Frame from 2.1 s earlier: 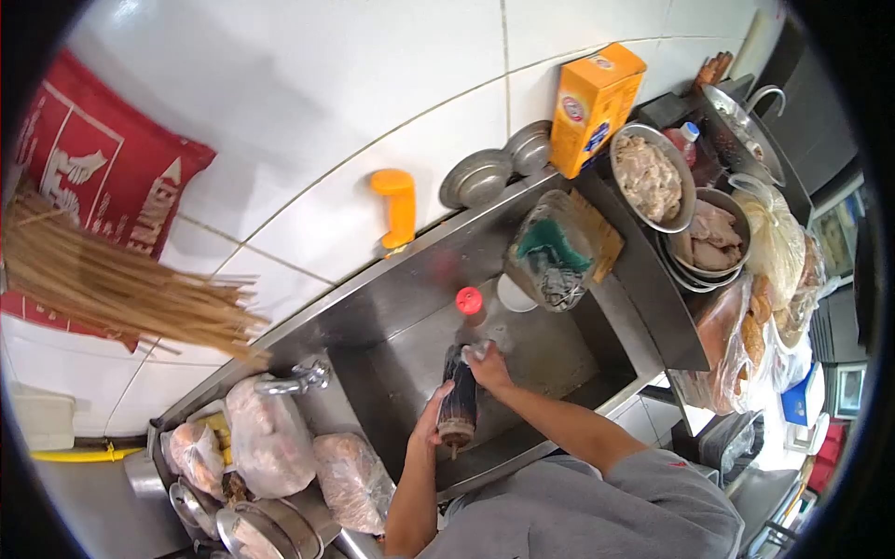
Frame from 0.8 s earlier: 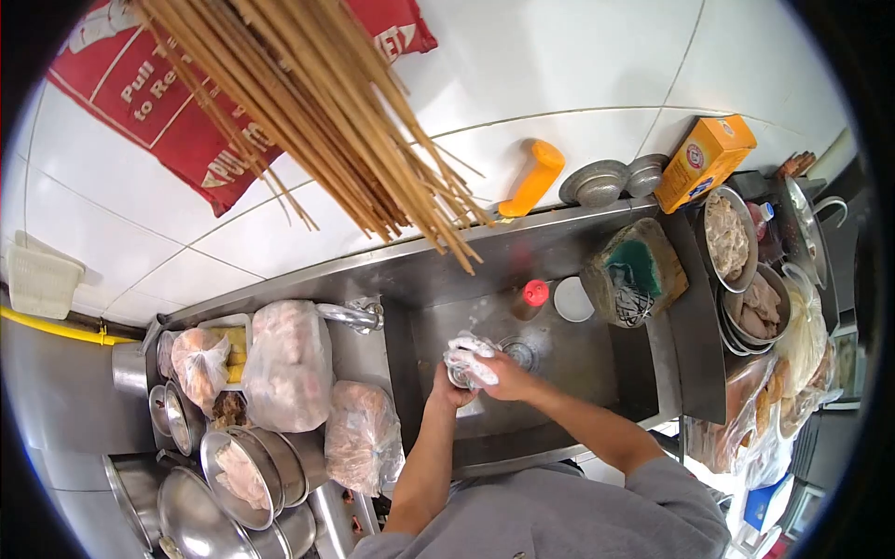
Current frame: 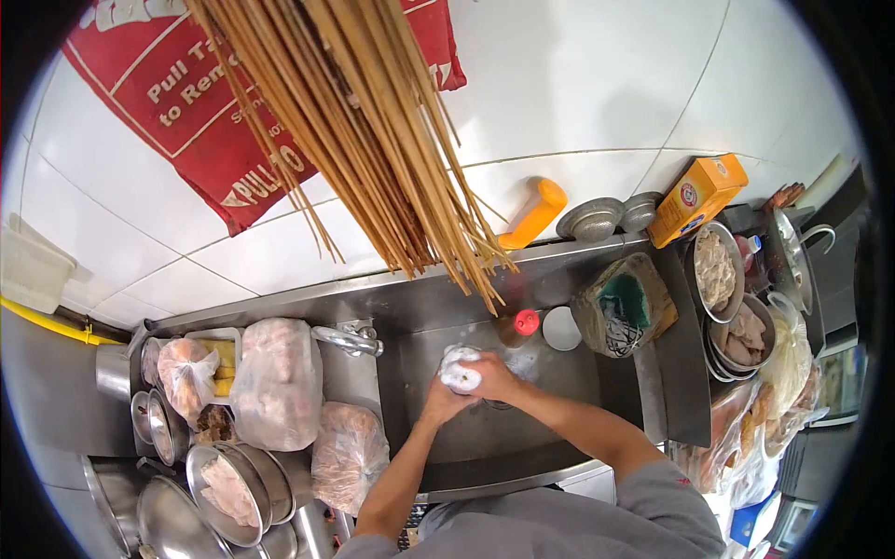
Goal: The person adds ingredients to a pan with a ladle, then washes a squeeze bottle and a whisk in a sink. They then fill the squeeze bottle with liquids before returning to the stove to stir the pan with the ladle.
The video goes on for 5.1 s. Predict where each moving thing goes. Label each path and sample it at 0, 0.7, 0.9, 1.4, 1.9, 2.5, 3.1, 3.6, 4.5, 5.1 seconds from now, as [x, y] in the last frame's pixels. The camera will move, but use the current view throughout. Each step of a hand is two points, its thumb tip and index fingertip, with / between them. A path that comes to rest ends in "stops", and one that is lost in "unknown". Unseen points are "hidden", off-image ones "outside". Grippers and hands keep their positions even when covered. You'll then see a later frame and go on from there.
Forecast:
dark sauce squeeze bottle with brownish cap: [459, 377] [458, 377] [458, 372] [458, 368] [461, 369] [440, 387] [460, 374] [470, 359] [439, 365] [424, 371]
gray-white scrubbing sponge: [460, 368] [460, 366] [461, 361] [472, 364] [473, 365] [490, 352] [502, 393] stops
left hand: [478, 387]/[456, 357] [474, 386]/[452, 362] [486, 379]/[457, 359] [476, 379]/[455, 359] [480, 388]/[453, 366] [456, 397]/[422, 382] [446, 388]/[430, 372] [457, 382]/[438, 368] [408, 399]/[386, 381] [441, 397]/[420, 381]
right hand: [457, 379]/[457, 362] [452, 380]/[454, 358] [449, 376]/[452, 355] [457, 389]/[455, 362] [463, 384]/[469, 354] [476, 364]/[472, 351] [415, 372]/[408, 369] [419, 363]/[415, 365] [456, 355]/[455, 358] [445, 358]/[442, 361]

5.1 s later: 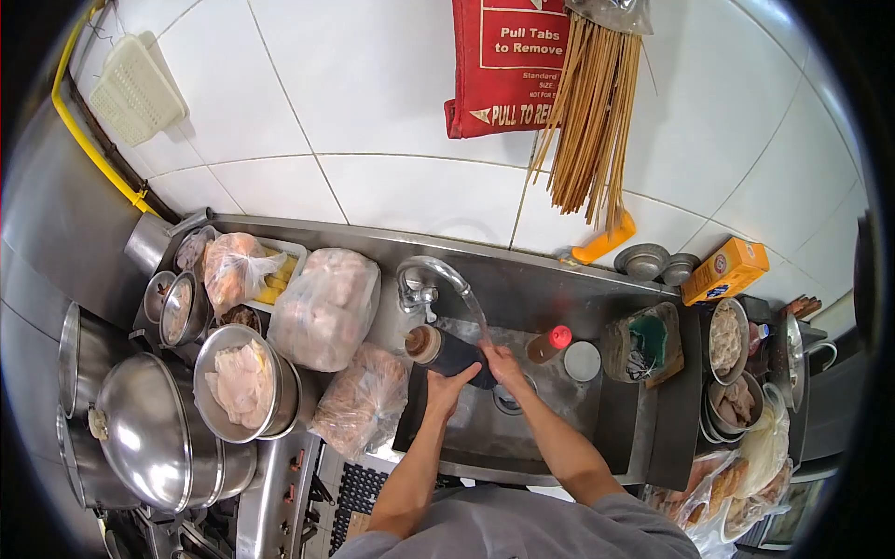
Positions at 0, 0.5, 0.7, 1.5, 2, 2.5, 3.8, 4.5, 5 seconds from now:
dark sauce squeeze bottle with brownish cap: [450, 356] [474, 363] [481, 359] [497, 344] [569, 408] [680, 452] stops
amber sauce squeeze bottle with red cap: [548, 344] [548, 344] [548, 344] [548, 344] [548, 344] [548, 344] [523, 375] [524, 371] [521, 367]
gray-white scrubbing sponge: [506, 397] [506, 397] [506, 397] [506, 397] [506, 397] [506, 397] [533, 363] [543, 344] [541, 348]
left hand: [478, 367]/[462, 349] [489, 367]/[471, 346] [492, 365]/[477, 345] [457, 339]/[477, 345] [504, 358]/[505, 359] [522, 366]/[520, 360] [521, 356]/[525, 374] [515, 356]/[531, 377] [517, 345]/[526, 370]
right hand: [486, 340]/[479, 345] [474, 332]/[477, 336] [460, 351]/[458, 316] [517, 346]/[534, 320] [579, 424]/[610, 402] [688, 453]/[719, 447] [530, 363]/[539, 350] [537, 356]/[540, 344] [539, 340]/[541, 346]

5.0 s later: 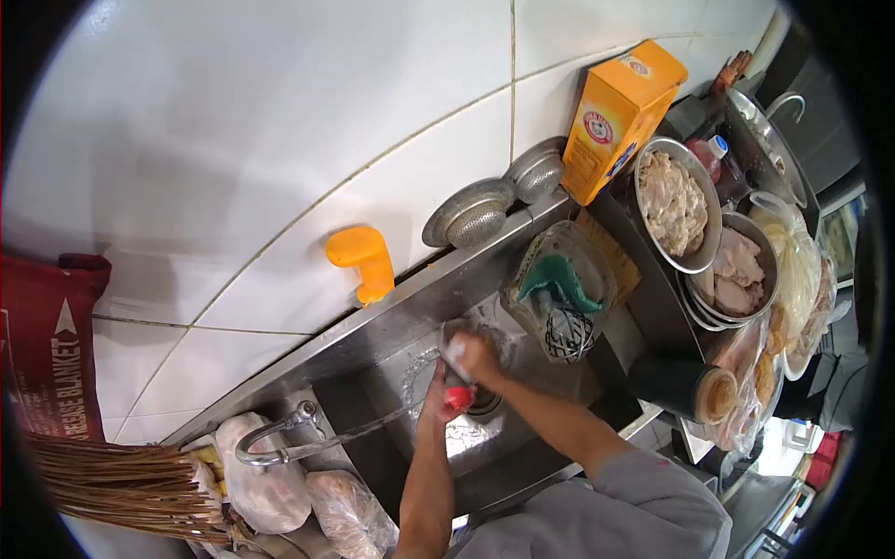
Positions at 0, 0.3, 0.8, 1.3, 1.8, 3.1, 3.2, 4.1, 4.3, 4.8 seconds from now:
amber sauce squeeze bottle with red cap: [456, 375] [458, 368] [459, 357] [466, 361] [458, 354] [464, 359] [461, 357] [460, 342] [461, 337] [465, 323]
gray-white scrubbing sponge: [456, 352] [461, 333] [454, 385] [473, 321] [452, 378] [471, 335] [461, 379] [469, 352] [472, 354] [479, 325]
left hand: [434, 360]/[465, 370] [439, 363]/[466, 369] [435, 350]/[461, 355] [446, 346]/[478, 353] [437, 345]/[461, 348] [447, 337]/[473, 342] [443, 337]/[468, 342] [454, 328]/[469, 326] [454, 323]/[468, 319] [460, 315]/[474, 312]
right hand: [445, 350]/[454, 349] [455, 330]/[461, 324] [458, 391]/[446, 373] [472, 329]/[476, 310] [459, 375]/[455, 361] [465, 354]/[469, 330] [471, 374]/[471, 346] [483, 376]/[462, 358] [484, 373]/[466, 352] [479, 342]/[475, 319]

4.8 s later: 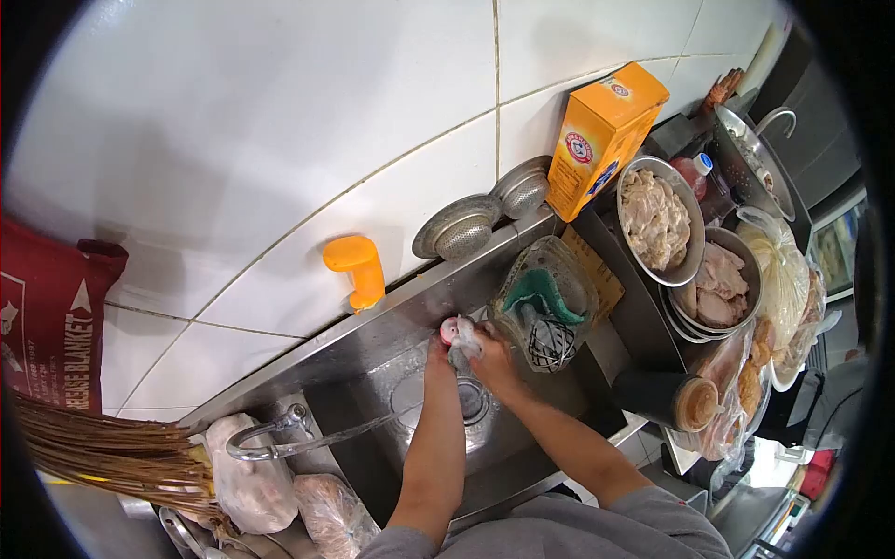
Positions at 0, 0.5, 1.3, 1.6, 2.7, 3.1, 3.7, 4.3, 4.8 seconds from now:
amber sauce squeeze bottle with red cap: [454, 335] [446, 371] [421, 423] [417, 439] [418, 413] [413, 397] [414, 419] [386, 481] [359, 514]
gray-white scrubbing sponge: [467, 337] [529, 375] stops
left hand: [449, 327]/[463, 324] [428, 353]/[437, 354] [394, 402]/[403, 397] [393, 412]/[415, 410] [411, 407]/[424, 395] [422, 420]/[414, 384] [423, 442]/[395, 409] [414, 480]/[382, 463] [380, 508]/[349, 496]
right hand: [466, 352]/[463, 330] [440, 396]/[443, 357] [417, 440]/[413, 414] [374, 418]/[384, 413] [438, 369]/[436, 374] [408, 389]/[393, 398] [402, 399]/[387, 403] [348, 429]/[357, 430] [295, 430]/[300, 434]

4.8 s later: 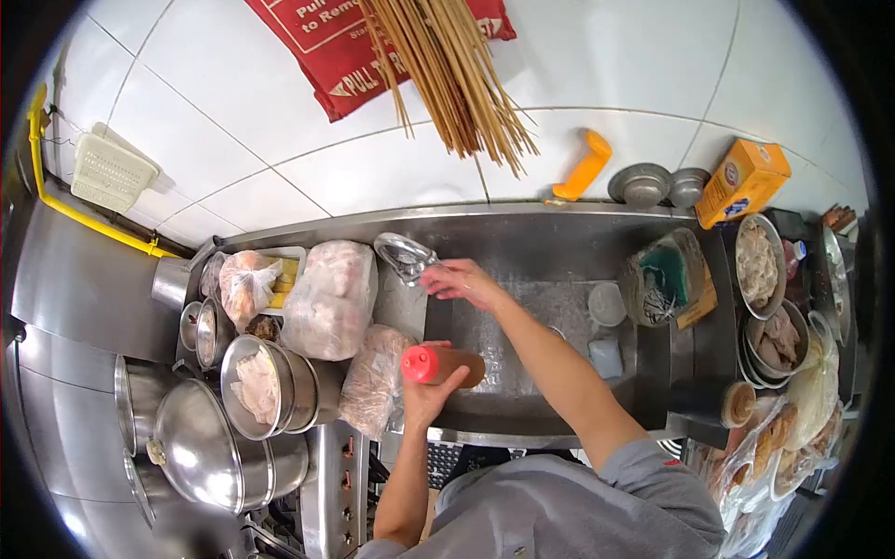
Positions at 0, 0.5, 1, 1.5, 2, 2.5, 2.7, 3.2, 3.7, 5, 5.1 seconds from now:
dark sauce squeeze bottle with brownish cap: [713, 401] [713, 401] [706, 441] outside outside outside outside outside hidden outside outside
amber sauce squeeze bottle with red cap: [442, 366] [484, 354] [510, 408] outside outside outside outside outside hidden outside outside
left hand: [467, 368]/[445, 346] [501, 370]/[495, 340] [523, 436]/[530, 405] outside outside unknown
right hand: [432, 268]/[427, 278] [646, 431]/[671, 422] [704, 464]/[730, 472] outside outside unknown

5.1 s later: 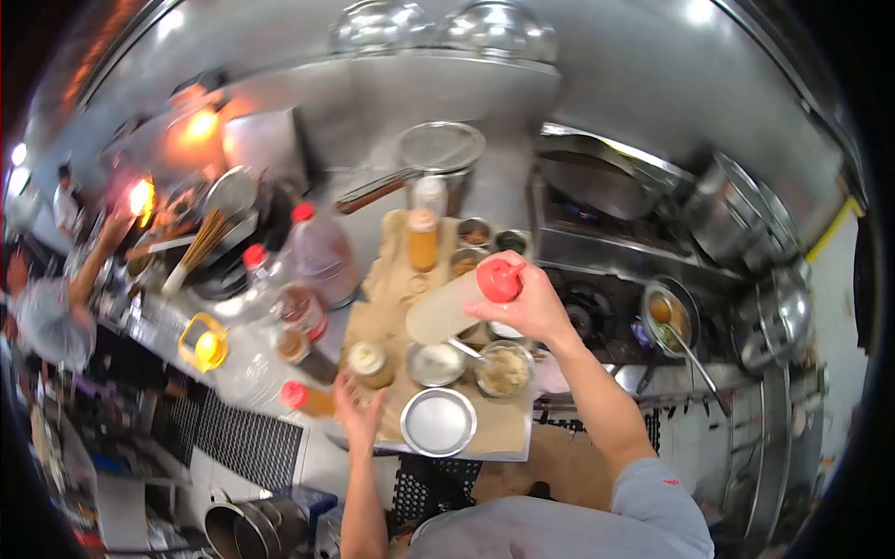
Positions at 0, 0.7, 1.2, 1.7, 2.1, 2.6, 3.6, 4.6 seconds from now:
pale liquid squeeze bottle with red cap: [461, 302] [775, 479] [758, 489] [788, 476] [805, 454] [796, 452] [797, 461] [789, 459]
gray-white scrubbing sponge: hidden hidden hidden [770, 506] [770, 506] [764, 495] hidden [802, 457]
left hand: [385, 393]/[348, 375] [718, 494]/[722, 484] [754, 478]/[750, 476] [801, 467]/[796, 476] [815, 448]/[809, 455] [803, 448]/[799, 455] [805, 456]/[800, 462] [798, 451]/[792, 461]
right hand: [472, 309]/[489, 275] [783, 483]/[792, 467] [777, 484]/[784, 478] [802, 479]/[812, 473] [788, 501]/[788, 502] [762, 497]/[763, 498] unknown

